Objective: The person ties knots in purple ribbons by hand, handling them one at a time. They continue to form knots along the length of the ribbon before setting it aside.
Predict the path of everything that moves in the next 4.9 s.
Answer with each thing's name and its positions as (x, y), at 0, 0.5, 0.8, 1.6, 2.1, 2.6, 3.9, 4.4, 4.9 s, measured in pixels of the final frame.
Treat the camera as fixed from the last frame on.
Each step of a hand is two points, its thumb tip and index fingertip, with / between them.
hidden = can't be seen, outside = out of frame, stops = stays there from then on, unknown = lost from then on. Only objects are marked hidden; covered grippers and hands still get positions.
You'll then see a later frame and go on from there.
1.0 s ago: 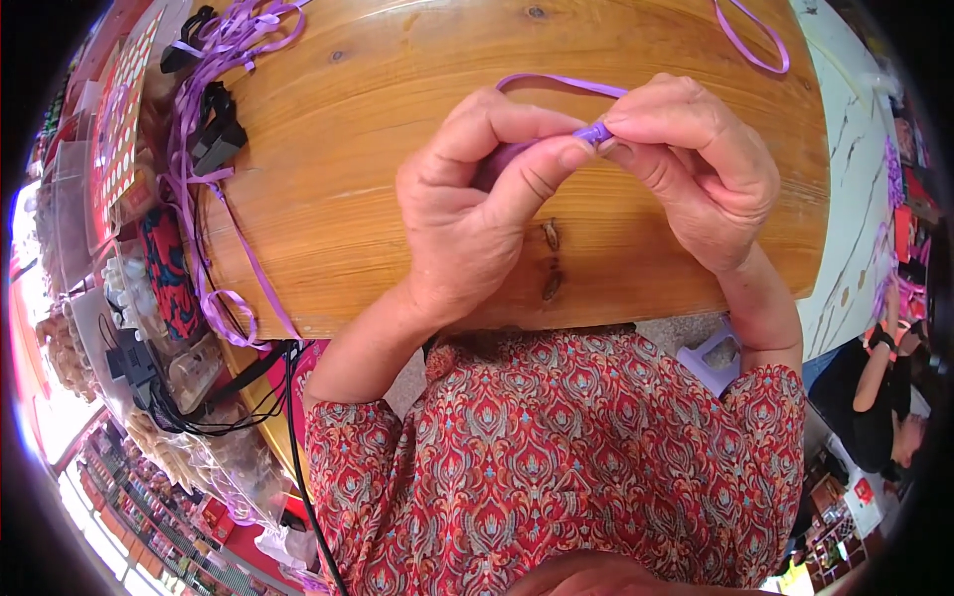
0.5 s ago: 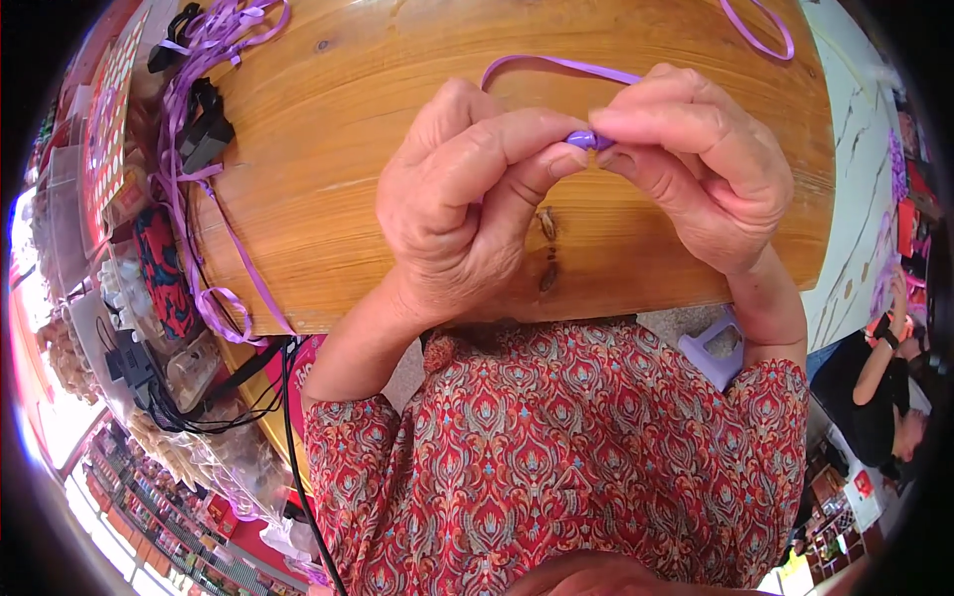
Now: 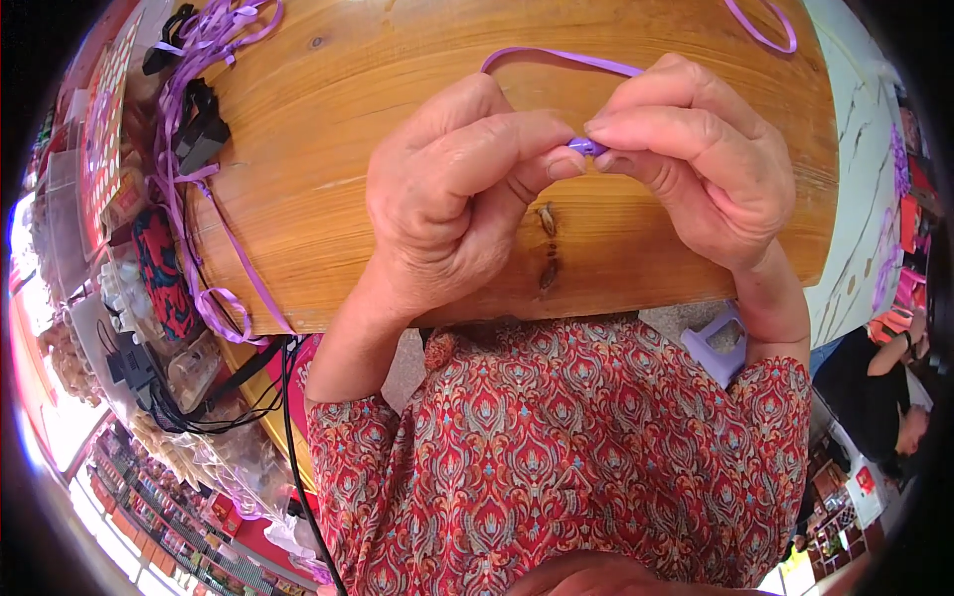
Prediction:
knotted purple ribbon: (587, 146) (590, 156) (589, 159) (593, 178) (577, 146) (588, 183) (638, 32) outside outside
left hand: (568, 159)/(565, 131) (577, 173)/(572, 146) (581, 176)/(577, 152) (580, 184)/(581, 167) (564, 159)/(556, 146) (582, 193)/(577, 171) (439, 66)/(415, 23) (493, 77)/(481, 26) (515, 75)/(504, 64)
right hand: (611, 162)/(609, 125) (611, 165)/(616, 129) (606, 167)/(612, 136) (608, 188)/(609, 143) (603, 176)/(588, 105) (605, 203)/(615, 162) (691, 59)/(670, 61) unknown

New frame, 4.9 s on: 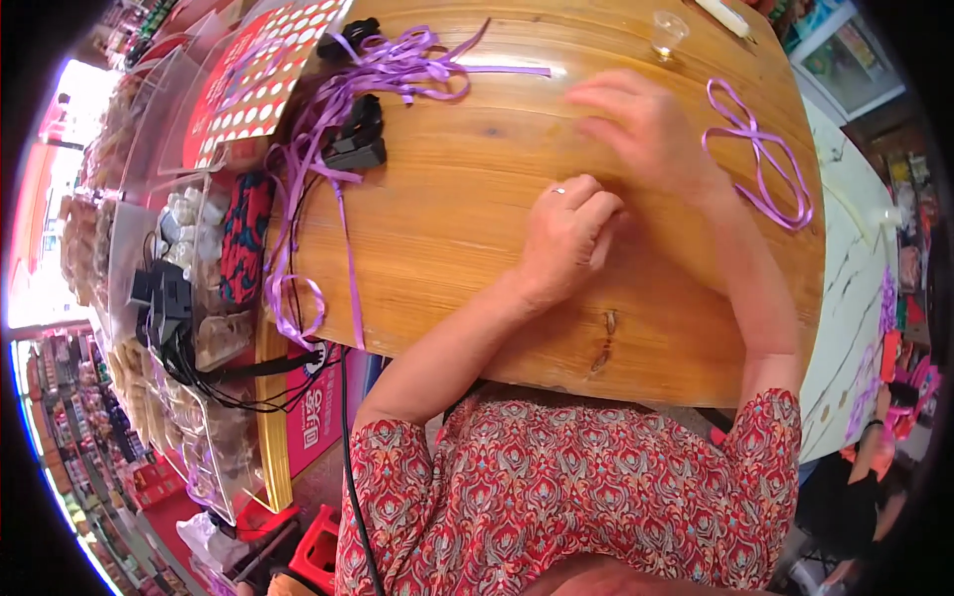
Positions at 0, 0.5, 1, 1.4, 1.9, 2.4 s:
purple ribbon strand: hidden (430, 93) (450, 117) (449, 123) (604, 180) (641, 181)
left hand: (618, 218)/(615, 208) (632, 250)/(630, 234) (590, 191)/(564, 145) (587, 179)/(541, 124) (612, 178)/(610, 167) (574, 160)/(576, 165)
right hand: (588, 124)/(578, 98) (457, 97)/(462, 94) (560, 114)/(549, 113) (488, 126)/(491, 114) (654, 165)/(641, 157) (758, 219)/(749, 205)

